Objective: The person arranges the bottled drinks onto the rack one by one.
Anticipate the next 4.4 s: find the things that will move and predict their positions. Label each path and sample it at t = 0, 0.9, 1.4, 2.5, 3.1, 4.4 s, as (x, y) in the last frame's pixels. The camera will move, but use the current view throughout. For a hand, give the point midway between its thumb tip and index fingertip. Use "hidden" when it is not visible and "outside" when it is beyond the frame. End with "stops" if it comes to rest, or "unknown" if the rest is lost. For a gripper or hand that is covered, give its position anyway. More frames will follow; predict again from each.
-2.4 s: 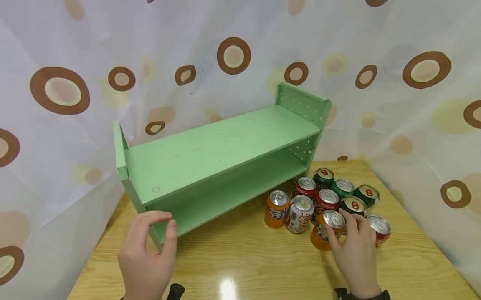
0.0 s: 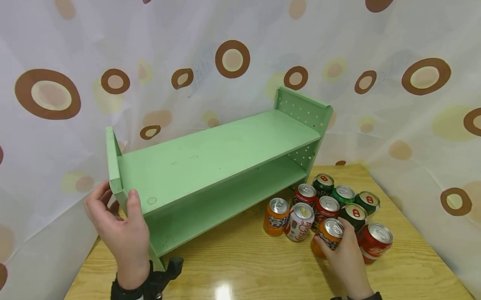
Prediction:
orange Fanta can: (328, 237) (332, 221) (327, 198) (277, 142) (256, 135) (250, 132)
right hand: (332, 226) (333, 206) (327, 182) (278, 128) (257, 121) (256, 124)

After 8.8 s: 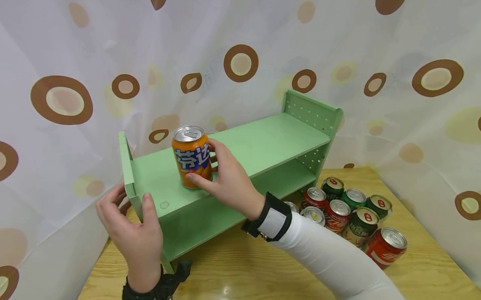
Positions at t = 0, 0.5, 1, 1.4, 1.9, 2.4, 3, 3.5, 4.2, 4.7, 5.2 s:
orange Fanta can: (192, 157) (168, 164) (156, 170) stops
orange Fanta can: (290, 208) (290, 208) (290, 208) (290, 208) (290, 208) (290, 208) (290, 208) (286, 220) stops
right hand: (203, 158) (181, 166) (170, 170) (169, 171) (215, 157) (272, 166) (292, 187) (285, 204) (284, 210) stops

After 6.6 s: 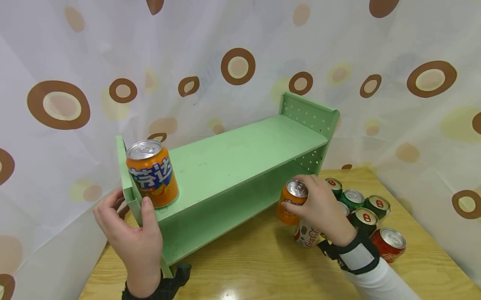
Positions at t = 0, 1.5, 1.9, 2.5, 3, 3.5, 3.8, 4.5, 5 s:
orange Fanta can: (292, 203) (295, 166) (295, 159) (291, 147) (285, 141) (278, 136) (272, 135) (263, 135) (261, 135)
right hand: (292, 191) (293, 154) (292, 145) (290, 133) (284, 126) (277, 122) (271, 122) (262, 122) (261, 123)

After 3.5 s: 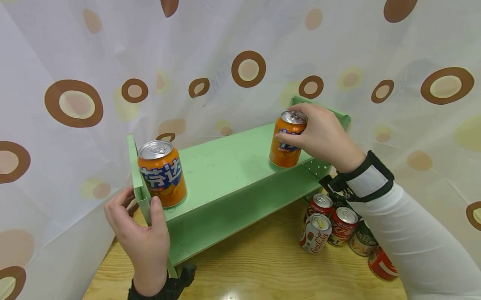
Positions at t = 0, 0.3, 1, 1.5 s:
orange Fanta can: (288, 139) (282, 138) (273, 138) (271, 138)
right hand: (287, 125) (281, 125) (271, 125) (270, 126)

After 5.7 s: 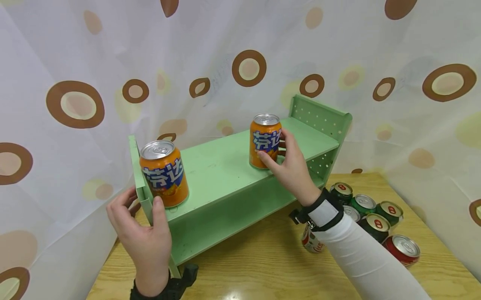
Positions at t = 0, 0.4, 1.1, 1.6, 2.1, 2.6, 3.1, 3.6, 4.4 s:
orange Fanta can: (265, 142) (260, 144) (250, 146) (242, 148) (241, 148) (240, 149) (236, 149) (232, 151) (221, 155)
right hand: (272, 141) (268, 143) (258, 146) (251, 148) (250, 148) (249, 148) (245, 149) (241, 151) (231, 154)

